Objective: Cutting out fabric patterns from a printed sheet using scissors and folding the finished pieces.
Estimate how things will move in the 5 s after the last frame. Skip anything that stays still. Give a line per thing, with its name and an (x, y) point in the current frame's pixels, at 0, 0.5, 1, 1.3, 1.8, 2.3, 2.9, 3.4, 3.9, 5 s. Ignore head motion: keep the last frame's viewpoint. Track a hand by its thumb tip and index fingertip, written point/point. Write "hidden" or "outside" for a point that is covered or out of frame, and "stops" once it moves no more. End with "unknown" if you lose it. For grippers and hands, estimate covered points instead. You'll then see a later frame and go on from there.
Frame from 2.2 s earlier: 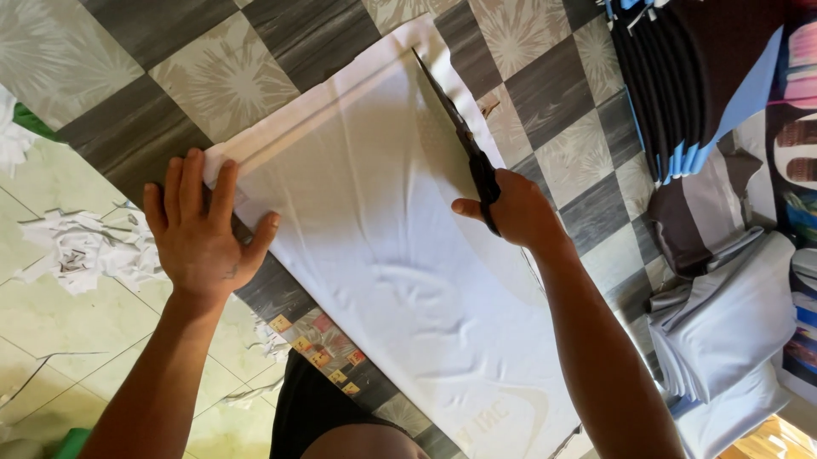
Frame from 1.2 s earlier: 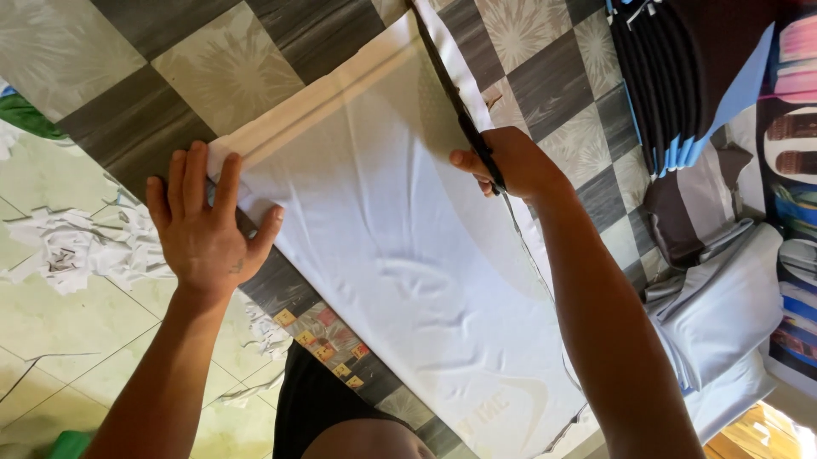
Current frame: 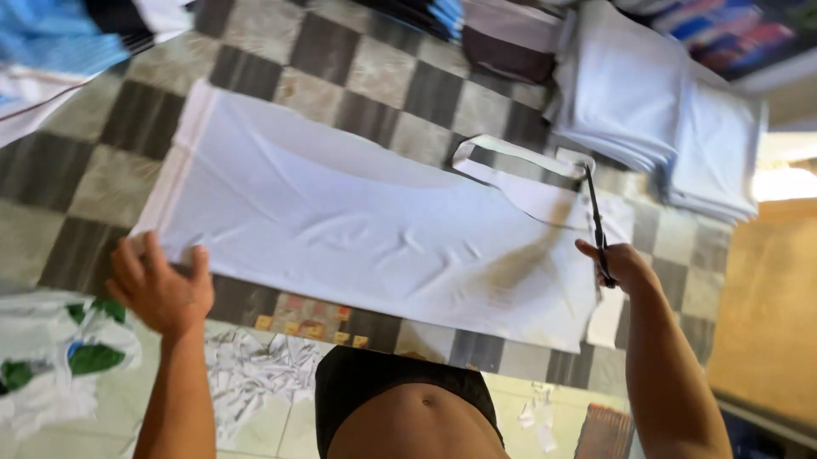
black scissors: (599, 236) (653, 429) (578, 407) outside outside (162, 440) (78, 321) (71, 303) (73, 276) (109, 191)
long white fabric offcut: (543, 185) (634, 266) (640, 294) (586, 360) (579, 403) hidden hidden hidden hidden hidden
left hand: (199, 247)/(152, 237) (200, 243)/(158, 238) (188, 255)/(143, 236) (146, 258)/(139, 242) (128, 240)/(130, 217) (122, 244)/(130, 225) (122, 250)/(120, 224) stops
right hand: (573, 244)/(598, 271) (625, 411)/(631, 437) (544, 387)/(554, 422) outside (317, 455)/outside outside (72, 356)/(102, 369) (79, 334)/(101, 359) (84, 308)/(104, 339) (120, 225)/(136, 261)

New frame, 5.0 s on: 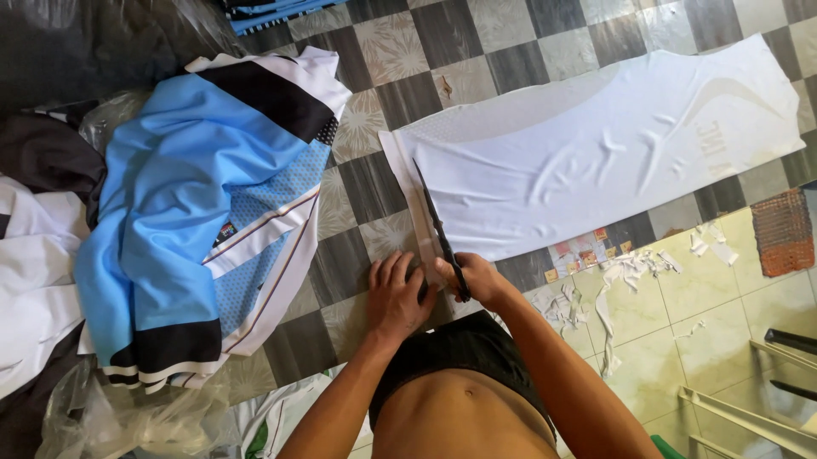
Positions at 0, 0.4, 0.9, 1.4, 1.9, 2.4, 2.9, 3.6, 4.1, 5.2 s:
black scissors: (442, 236) (435, 213) (428, 197) (422, 188) (413, 176) (320, 220) (329, 225) stops
white inside-out jersey panel: (594, 156) (594, 156) (594, 156) (594, 156) (594, 156) (594, 156) (604, 163) (603, 167) (619, 147) (626, 144)
white hem strip with red line: (411, 204) (411, 204) (411, 204) (411, 204) (386, 227) (370, 215) stops
left hand: (433, 284)/(423, 264) (436, 284)/(424, 265) (434, 286)/(425, 265) (402, 302)/(394, 290) (396, 298)/(388, 292) (322, 245)/(301, 237) (403, 132)/(399, 123) (393, 123)/(389, 122) (553, 83)/(550, 82) (490, 108)/(483, 101)
right hand: (428, 263)/(448, 281) (423, 238)/(443, 256) (415, 213)/(437, 235) (403, 200)/(423, 224) (394, 187)/(413, 213) (331, 285)/(331, 270) (448, 288)/(451, 278) (439, 282)/(442, 280) (590, 224)/(589, 222) (528, 252)/(525, 251)

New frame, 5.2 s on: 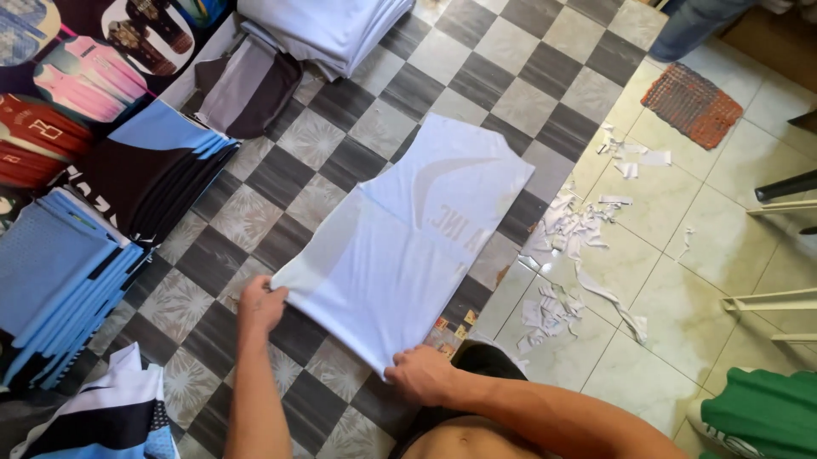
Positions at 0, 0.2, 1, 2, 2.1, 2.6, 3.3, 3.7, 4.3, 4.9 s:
white inside-out jersey panel: (406, 242) (394, 256) (435, 213) outside outside outside outside hidden hidden hidden
blue SAMODA INC. jersey sheet: (96, 427) (96, 427) (96, 427) (96, 427) (96, 427) (96, 427) (96, 427) (96, 427) (96, 427) outside
left hand: (283, 291)/(280, 284) (267, 284)/(264, 259) (384, 209)/(363, 205) outside outside outside (408, 272)/(411, 272) outside outside outside
right hand: (395, 381)/(396, 377) (395, 398)/(392, 393) (506, 216)/(516, 194) outside outside outside outside (476, 104)/(483, 87) (470, 144)/(474, 123) (475, 151)/(478, 139)

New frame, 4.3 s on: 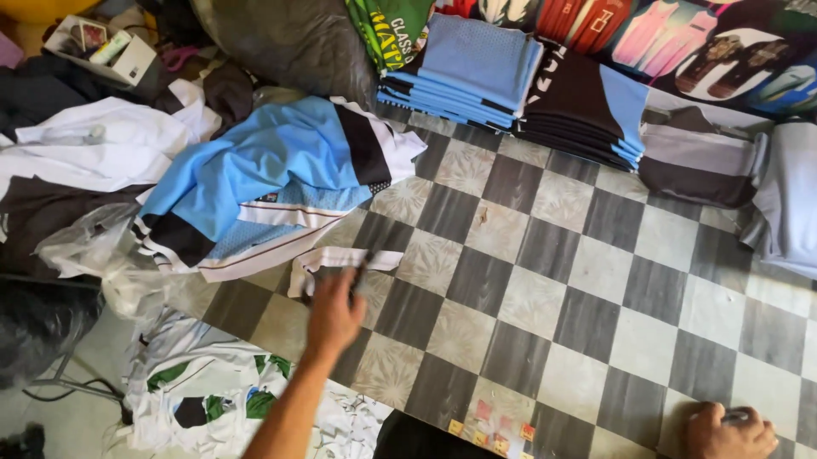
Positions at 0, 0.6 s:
black scissors: (356, 279) (199, 171)
left hand: (356, 292)/(351, 270) (303, 182)/(304, 168)
right hand: (721, 407)/(753, 409) (710, 412)/(725, 413)

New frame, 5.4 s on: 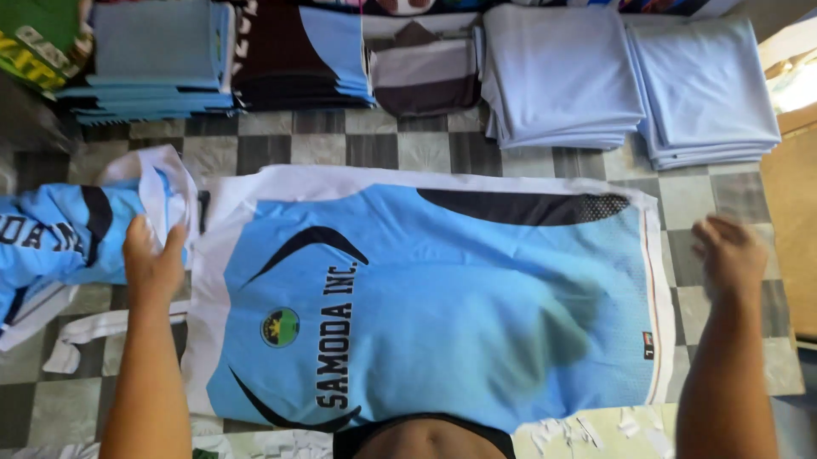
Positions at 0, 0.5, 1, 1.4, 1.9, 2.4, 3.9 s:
heap of blue printed jersey sheets: (83, 236) (119, 237) stops
left hand: (178, 233)/(144, 220) (191, 441)/(167, 451) (201, 408)/(188, 409) (169, 409)/(161, 409) (174, 406)/(164, 411) (149, 407)/(155, 402) (208, 393)/(197, 382)
right hand: (701, 229)/(706, 225) (605, 432)/(600, 424) (563, 385)/(549, 378) (585, 397)/(583, 394) (691, 446)/outside outside (668, 393)/(688, 398)

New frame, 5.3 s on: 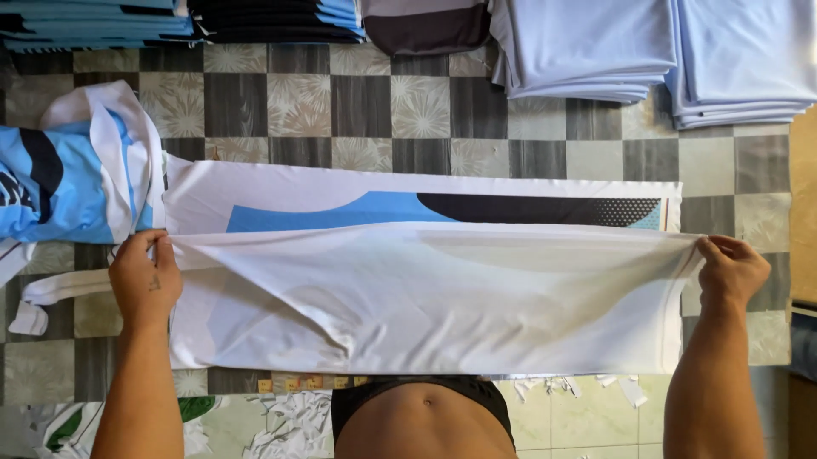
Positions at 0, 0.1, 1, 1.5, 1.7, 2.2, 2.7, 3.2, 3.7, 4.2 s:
blue SAMODA INC. jersey sheet: (428, 274) (427, 272) (435, 256) (435, 256) (440, 257) (446, 243) stops
left hand: (162, 242)/(165, 235) (162, 227)/(166, 222) (167, 190)/(146, 216) (168, 183)/(156, 209) (165, 187)/(153, 182) (199, 198)/(194, 186) (202, 175)/(203, 170) (195, 176)/(196, 163) (191, 171)/(190, 170) (191, 165)/(191, 166)
right hand: (697, 234)/(708, 235) (689, 220)/(697, 220) (677, 190)/(681, 188) (678, 187)/(681, 184) (680, 188)/(684, 186) (635, 198)/(646, 192) stops

